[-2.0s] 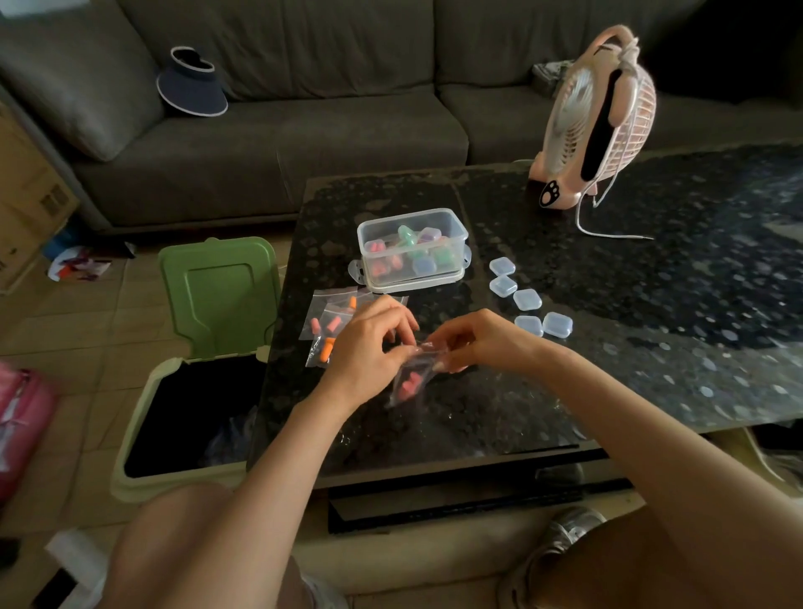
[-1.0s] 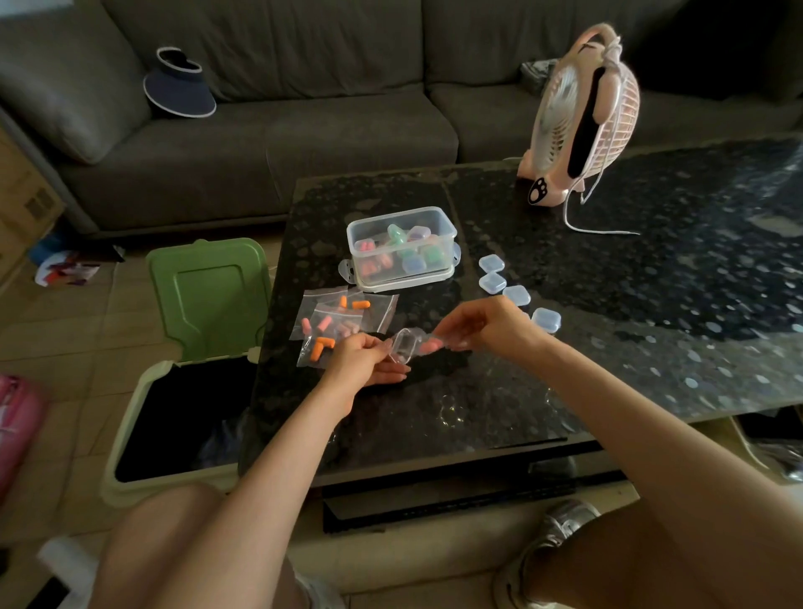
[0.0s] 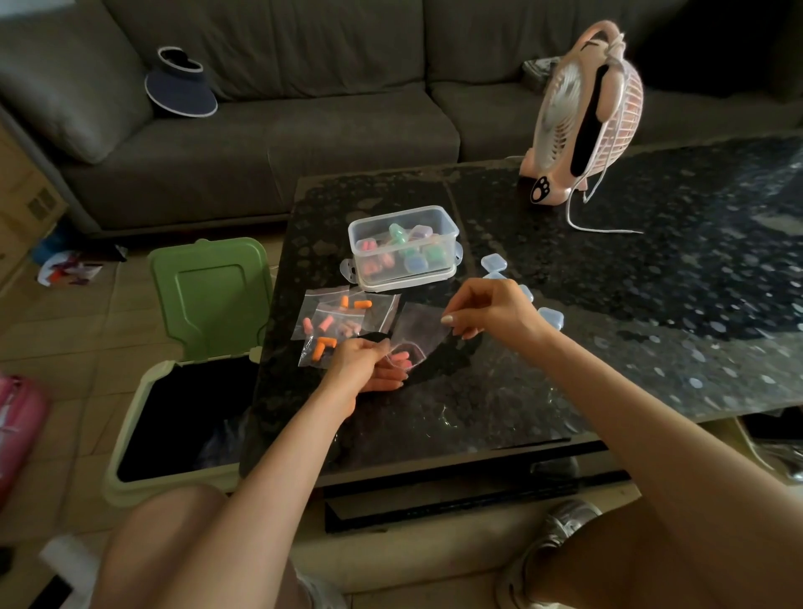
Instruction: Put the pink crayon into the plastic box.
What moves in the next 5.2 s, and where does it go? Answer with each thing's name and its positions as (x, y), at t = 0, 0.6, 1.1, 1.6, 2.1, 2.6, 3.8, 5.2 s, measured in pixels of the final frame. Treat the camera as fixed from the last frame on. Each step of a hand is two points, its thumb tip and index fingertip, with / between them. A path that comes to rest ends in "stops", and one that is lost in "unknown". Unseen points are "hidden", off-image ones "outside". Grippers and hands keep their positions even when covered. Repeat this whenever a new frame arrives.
clear zip bag for pink pieces: (419, 333) (438, 297) (443, 302) stops
pink earplug-shaped crayon: (404, 364) (408, 371) (407, 372) (407, 372) (407, 372) (407, 372) (371, 338) (385, 349)
pink earplug-shaped crayon: (399, 357) (400, 354) hidden hidden hidden (396, 356) (396, 356) (385, 340)
small clear plastic case: (516, 325) (516, 325) (511, 316) (422, 331) (398, 336) (369, 336) (364, 336) (380, 347)
left hand: (389, 342)/(393, 352) (390, 336)/(398, 353) (399, 334)/(398, 339) (434, 351)/(417, 318) (416, 358)/(393, 332) (396, 345)/(360, 324) (392, 343)/(356, 322) (396, 351)/(366, 330)
right hand: (443, 320)/(449, 317) (475, 297)/(477, 283) (511, 319)/(506, 306) (415, 324)/(414, 311) (388, 330)/(389, 327) (395, 350)/(412, 352) (399, 326)/(395, 320) (386, 340)/(391, 332)

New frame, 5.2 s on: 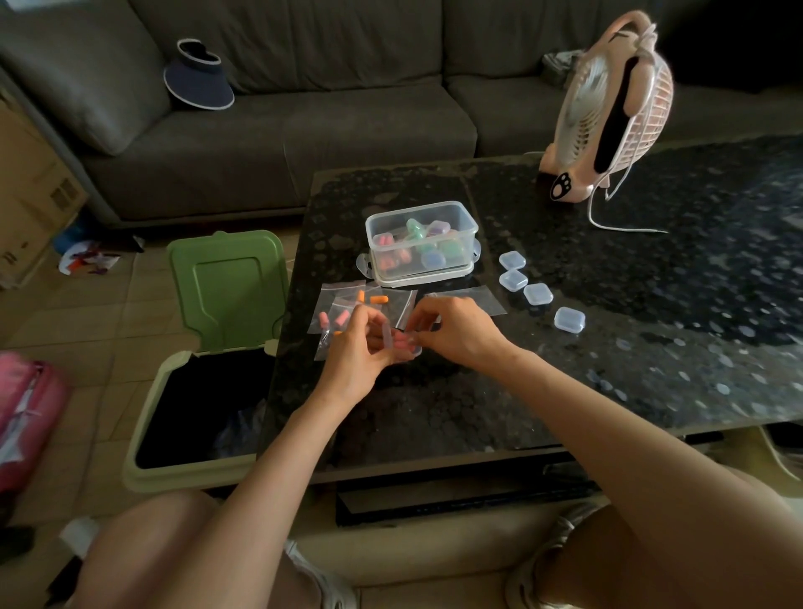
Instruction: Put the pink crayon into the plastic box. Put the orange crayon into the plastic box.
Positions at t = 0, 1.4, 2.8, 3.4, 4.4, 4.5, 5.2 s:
clear zip bag for pink pieces: (468, 300) hidden (436, 268) (202, 349) hidden hidden hidden
pink earplug-shaped crayon: (401, 345) (424, 309) hidden hidden hidden hidden hidden
pink earplug-shaped crayon: (403, 337) (424, 301) hidden hidden hidden hidden hidden
small clear plastic case: (399, 343) (424, 304) hidden hidden hidden hidden hidden
clear zip bag for orange pieces: (381, 303) (381, 303) hidden (379, 303) (411, 323) (406, 325) (425, 343)
orange earplug-shaped crayon: (379, 299) (379, 299) hidden (376, 296) hidden hidden (437, 351)
orange earplug-shaped crayon: (361, 296) (361, 296) hidden (358, 293) hidden hidden (436, 364)
left hand: (413, 347)/(383, 326) (403, 338)/(394, 321) (416, 288)/(415, 286) (187, 351)/(191, 356) (424, 338)/(410, 303) (425, 330)/(414, 309) (414, 310)/(417, 311)
right hand: (403, 336)/(408, 329) (430, 298)/(431, 291) (483, 258)/(474, 249) (414, 312)/(407, 307) (423, 310)/(415, 297) (427, 319)/(411, 304) (435, 316)/(435, 313)

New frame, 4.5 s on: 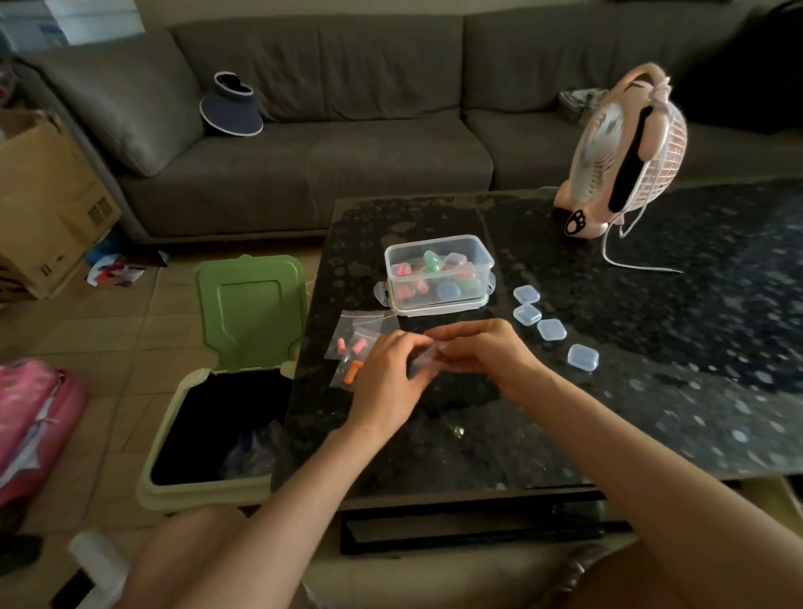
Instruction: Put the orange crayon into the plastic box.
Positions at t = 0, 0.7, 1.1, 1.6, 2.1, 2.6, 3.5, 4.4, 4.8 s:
clear zip bag for orange pieces: (423, 358) (440, 377) (425, 389) (427, 387) (421, 387) (419, 391) (429, 416) (425, 359) (425, 361)
orange earplug-shaped crayon: hidden (451, 386) (434, 394) (437, 391) (417, 391) (413, 396) (430, 428) (449, 365) (445, 350)
orange earplug-shaped crayon: hidden (450, 398) (429, 408) (429, 404) (408, 404) (403, 409) (422, 439) (445, 373) (440, 355)
left hand: (441, 364)/(431, 342) (431, 344)/(434, 344) (435, 351)/(407, 363) (442, 348)/(424, 362) (436, 356)/(415, 364) (441, 362)/(417, 359) (451, 378)/(438, 380) (400, 340)/(403, 346) (406, 345)/(398, 351)
right hand: (443, 352)/(428, 336) (450, 350)/(451, 347) (440, 367)/(434, 351) (446, 362)/(450, 355) (444, 368)/(445, 362) (441, 372)/(442, 366) (443, 394)/(452, 391) (464, 388)/(448, 357) (455, 357)/(461, 352)

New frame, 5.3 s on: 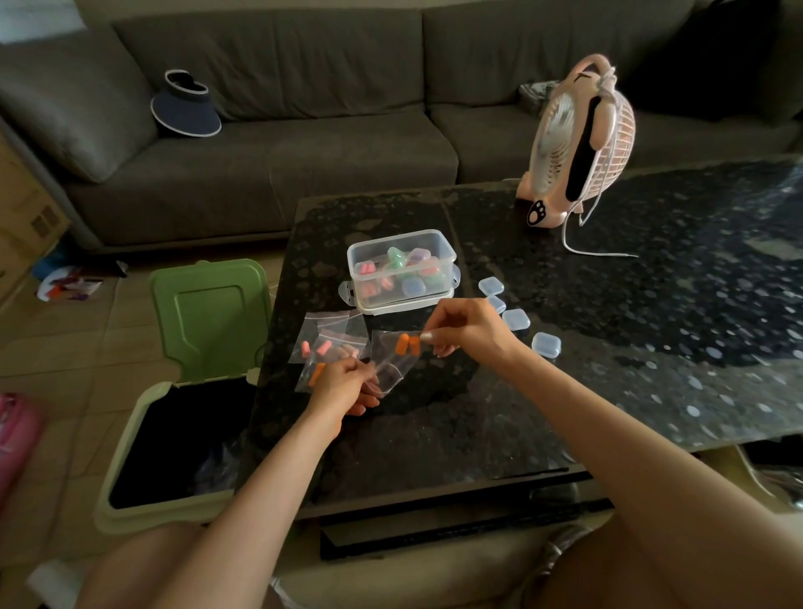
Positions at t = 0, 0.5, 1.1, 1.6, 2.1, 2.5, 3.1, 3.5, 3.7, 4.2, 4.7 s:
clear zip bag for orange pieces: (394, 359) (399, 358) (396, 352) (382, 330) (351, 347) (395, 341) (390, 348) stops
orange earplug-shaped crayon: (415, 345) (408, 353) (395, 376) (397, 377) (397, 377) (397, 377) (397, 377) (397, 377) (397, 377) hidden hidden
orange earplug-shaped crayon: (403, 344) (401, 366) (381, 376) stops
small clear plastic case: (516, 319) (516, 319) (516, 319) (516, 319) (507, 319) (454, 315) (390, 350) (390, 341) (392, 347) stops
left hand: (372, 361)/(376, 376) (371, 361)/(376, 379) (370, 358)/(377, 376) (349, 329)/(354, 331) (328, 340)/(313, 338) (369, 350)/(367, 334) (409, 364)/(391, 332) (404, 354)/(386, 327) (409, 360)/(391, 331) (410, 361)/(392, 337) (414, 364)/(394, 330)
right hand: (422, 338)/(429, 337) (425, 330)/(430, 331) (421, 326)/(425, 328) (445, 316)/(445, 311) (508, 332)/(508, 307) (440, 324)/(449, 304) (396, 364)/(385, 331) (399, 350)/(390, 322) (395, 340)/(391, 318) (386, 344)/(382, 338) (398, 333)/(403, 327)

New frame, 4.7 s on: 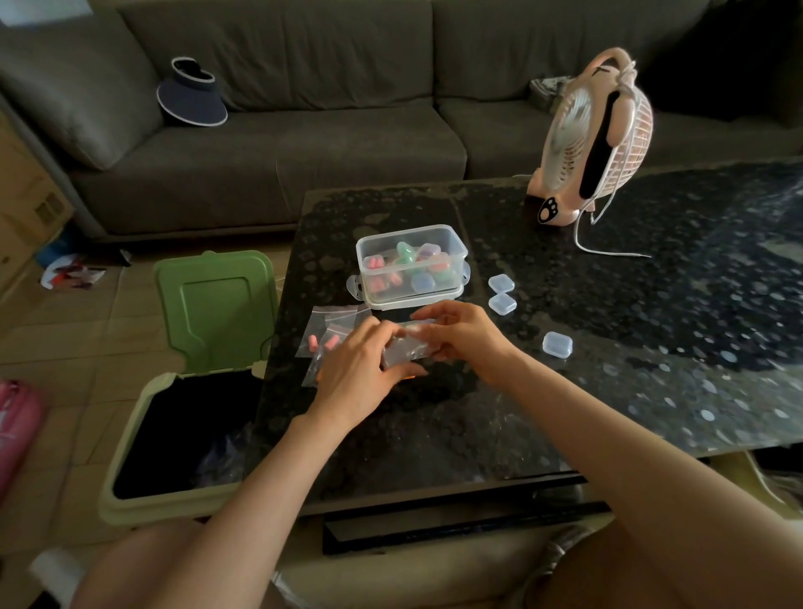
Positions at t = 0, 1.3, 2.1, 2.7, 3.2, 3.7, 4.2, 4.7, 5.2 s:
orange earplug-shaped crayon: hidden (392, 341) (378, 346) (364, 343) (383, 358) (385, 357) (387, 355) (386, 350) (385, 346)
orange earplug-shaped crayon: (389, 377) (389, 377) (389, 377) (392, 364) (396, 330) (393, 339) (396, 342) (391, 340) (385, 338)
small clear plastic case: (399, 345) (384, 339) (369, 340) (356, 337) (377, 349) (384, 344) (387, 344) (380, 343) (379, 338)
left hand: (425, 361)/(405, 326) (404, 355)/(392, 334) (394, 348)/(378, 324) (361, 353)/(348, 321) (401, 365)/(374, 331) (411, 351)/(394, 328) (412, 349)/(392, 328) (413, 353)/(385, 329) (405, 343)/(379, 320)
right hand: (409, 329)/(413, 323) (391, 341)/(396, 336) (378, 341)/(385, 333) (388, 369)/(382, 366) (393, 330)/(393, 319) (394, 342)/(399, 335) (400, 336)/(402, 333) (395, 318)/(392, 333) (392, 340)/(387, 334)

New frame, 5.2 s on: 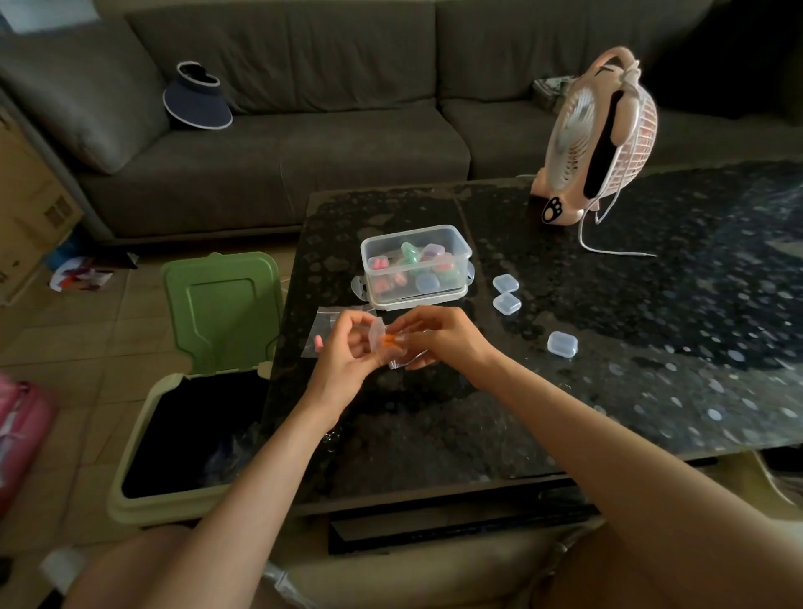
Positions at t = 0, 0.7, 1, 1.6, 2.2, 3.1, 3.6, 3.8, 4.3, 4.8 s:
clear zip bag for orange pieces: (412, 354) (412, 354) (412, 354) (412, 336) (184, 360) hidden hidden hidden hidden hidden
orange earplug-shaped crayon: (390, 345) (398, 331) (429, 297) (427, 276) stops
orange earplug-shaped crayon: (390, 338) (397, 324) (429, 290) (426, 270) stops
small clear plastic case: (384, 338) (397, 326) (429, 293) (427, 273) stops
clear zip bag with orange pieces: (329, 370) (329, 370) (329, 370) (329, 370) (324, 365) (354, 398) (383, 411) (380, 417) (390, 415) (378, 415)
left hand: (410, 342)/(384, 320) (385, 327)/(382, 318) (383, 330)/(381, 323) (408, 347)/(408, 336) (187, 350)/(178, 372) (369, 354)/(375, 351) (399, 373)/(386, 380) (401, 369)/(373, 376) (409, 378)/(396, 366) (397, 365)/(391, 365)
right hand: (397, 340)/(392, 334) (405, 326)/(404, 310) (432, 291)/(433, 283) (433, 297)/(430, 293) (362, 341)/(367, 321) (391, 372)/(397, 367) (408, 379)/(413, 355) (405, 380)/(403, 367) (419, 375)/(420, 371) (410, 378)/(409, 373)

